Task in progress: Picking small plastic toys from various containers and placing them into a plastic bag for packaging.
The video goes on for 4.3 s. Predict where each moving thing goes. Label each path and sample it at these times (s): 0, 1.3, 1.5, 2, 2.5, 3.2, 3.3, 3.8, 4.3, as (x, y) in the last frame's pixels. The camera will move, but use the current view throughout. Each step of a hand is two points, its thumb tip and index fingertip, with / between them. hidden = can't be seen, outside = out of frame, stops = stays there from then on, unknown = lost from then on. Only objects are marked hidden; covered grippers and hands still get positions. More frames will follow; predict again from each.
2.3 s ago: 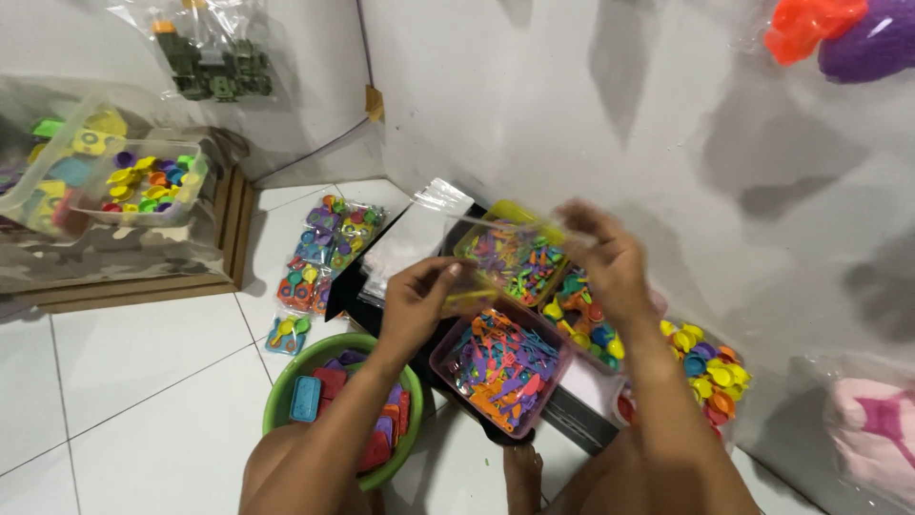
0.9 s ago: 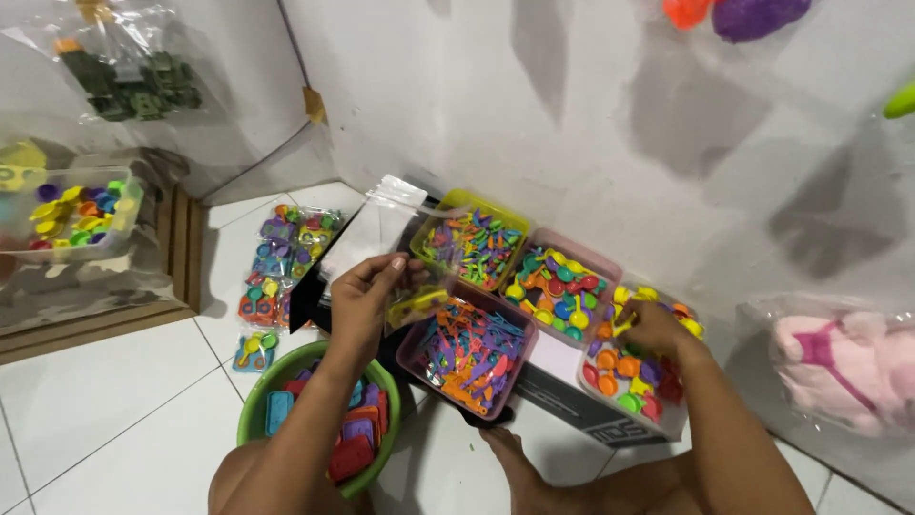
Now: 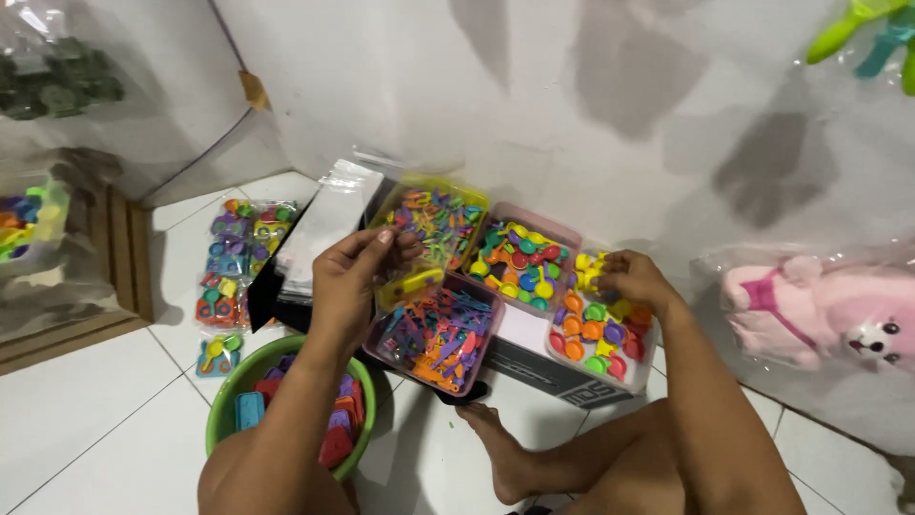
orange toy pot: hidden hidden (581, 264) (502, 185) (462, 212) (463, 226) stops
left hand: (389, 234)/(396, 228) (382, 241)/(390, 235) (381, 241)/(387, 236) (412, 252)/(413, 242) (415, 260)/(419, 252) stops
right hand: (598, 284)/(608, 263) (600, 325)/(595, 322) (593, 268)/(588, 259) (514, 178)/(518, 166) (479, 208)/(471, 199) (481, 221)/(471, 215) (476, 222)/(468, 216) stops

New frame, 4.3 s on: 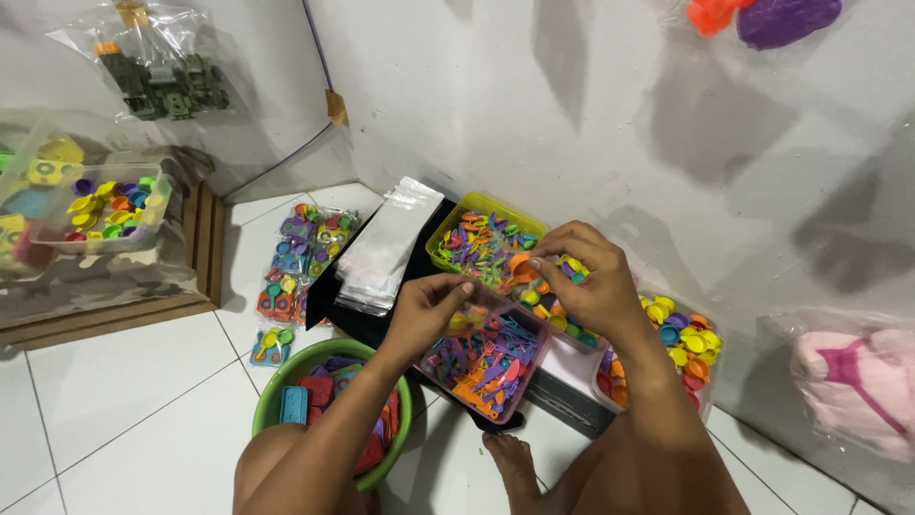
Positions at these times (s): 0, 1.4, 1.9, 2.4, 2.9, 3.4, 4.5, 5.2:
orange toy pot: (520, 267) (517, 270) (520, 272) (527, 271) (531, 269) (523, 275) (511, 284) (506, 287)
right hand: (533, 263)/(532, 259) (524, 278)/(527, 258) (523, 284)/(531, 263) (523, 287)/(534, 262) (523, 285)/(537, 256) (531, 279)/(536, 262) (516, 292)/(522, 276) (514, 295)/(515, 281)

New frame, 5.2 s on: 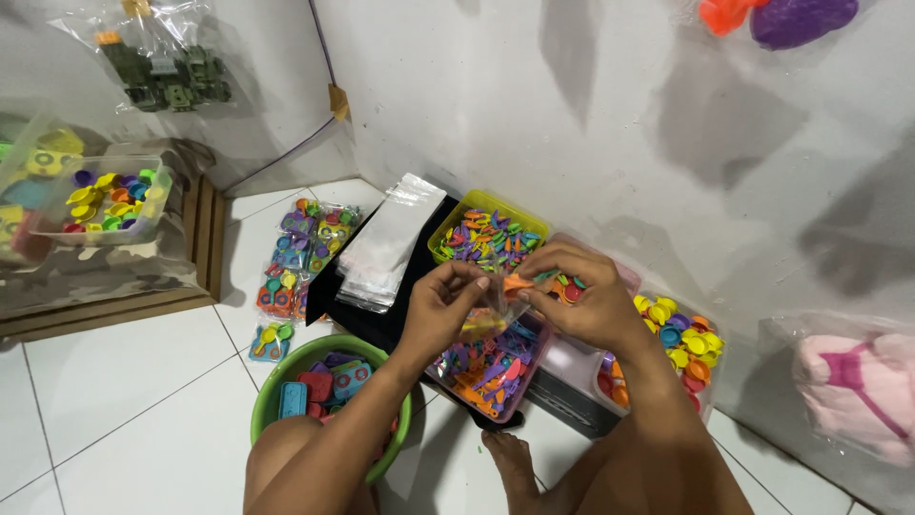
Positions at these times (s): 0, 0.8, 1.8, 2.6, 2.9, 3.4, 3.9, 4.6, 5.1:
clear plastic bag with yellow toy: (493, 303) (493, 302) (494, 297) (493, 292) (505, 280) (501, 268) (485, 274) (482, 270) (479, 270)
orange toy pot: (515, 285) (513, 285) (511, 290) (508, 299) (509, 301) (493, 291) (485, 295) stops
left hand: (485, 281)/(490, 273) (490, 283)/(484, 275) (486, 280)/(489, 268) (496, 300)/(488, 251) (508, 318)/(505, 286) (494, 307)/(487, 277) (484, 308)/(479, 281) (485, 305)/(480, 275) (481, 301)/(475, 268)
right hand: (522, 294)/(524, 279) (523, 296)/(522, 284) (518, 296)/(520, 268) (519, 282)/(526, 275) (528, 278)/(539, 270) (563, 270)/(565, 262) (553, 325)/(550, 315) (551, 319)/(543, 305) (555, 321)/(541, 306)

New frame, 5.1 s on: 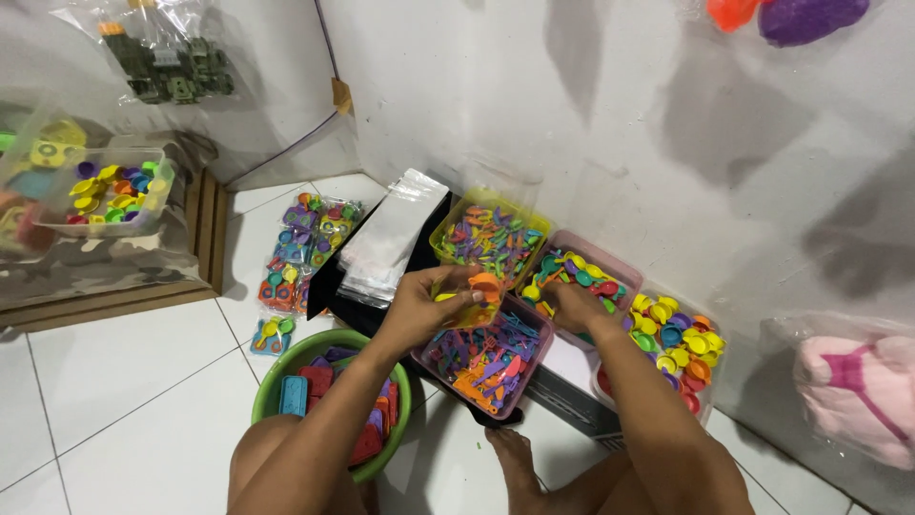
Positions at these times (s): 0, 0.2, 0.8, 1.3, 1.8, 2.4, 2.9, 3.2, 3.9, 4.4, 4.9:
orange toy pot: (485, 286) (483, 284) (479, 282) (478, 281) (473, 279) (470, 283) (478, 302) (479, 304) (486, 304) stops
yellow toy frying pan: hidden hidden hidden hidden hidden (565, 228) (590, 185) (556, 215) (518, 244) (607, 196) (603, 187)
left hand: (484, 298)/(478, 265) (483, 298)/(478, 265) (483, 299)/(479, 269) (481, 297)/(475, 270) (478, 295)/(470, 270) (474, 302)/(470, 277) (474, 313)/(476, 299) (484, 323)/(481, 299) (488, 323)/(483, 304) (489, 322)/(485, 301) (491, 322)/(486, 296)
right hand: (558, 318)/(544, 304) (560, 320)/(546, 303) (575, 274)/(572, 268) (582, 269)/(579, 266) (573, 277)/(571, 274) (584, 218)/(583, 211) (634, 178)/(641, 164) (587, 190)/(597, 179) (538, 236)/(545, 217) (612, 177)/(650, 151) (596, 189)/(604, 162)

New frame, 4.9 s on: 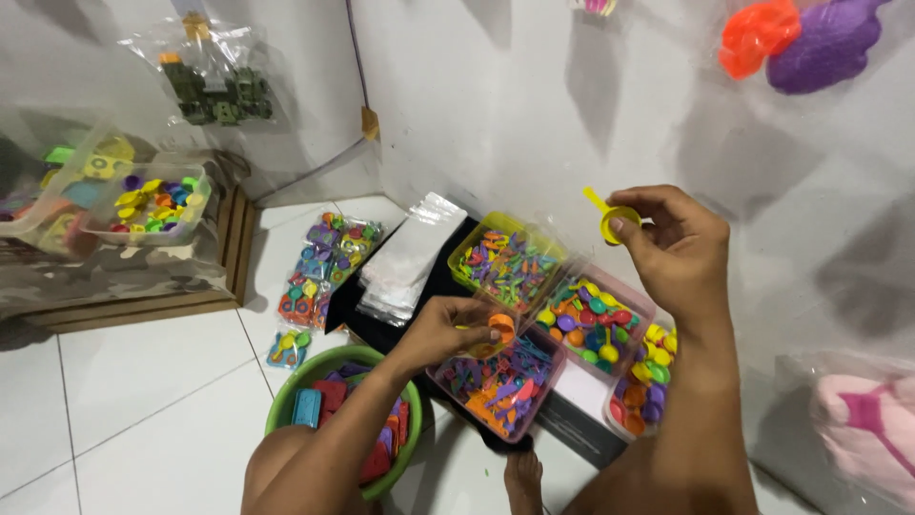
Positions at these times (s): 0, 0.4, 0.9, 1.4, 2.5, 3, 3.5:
yellow toy frying pan: (618, 223) (608, 209) (576, 226) (559, 228) (511, 292) (500, 285) (484, 288)
right hand: (611, 225)/(619, 200) (612, 213)/(621, 193) (594, 229)/(585, 218) (565, 213)/(556, 225) (530, 238)/(537, 245) (531, 288)/(536, 220) (502, 293)/(504, 282)

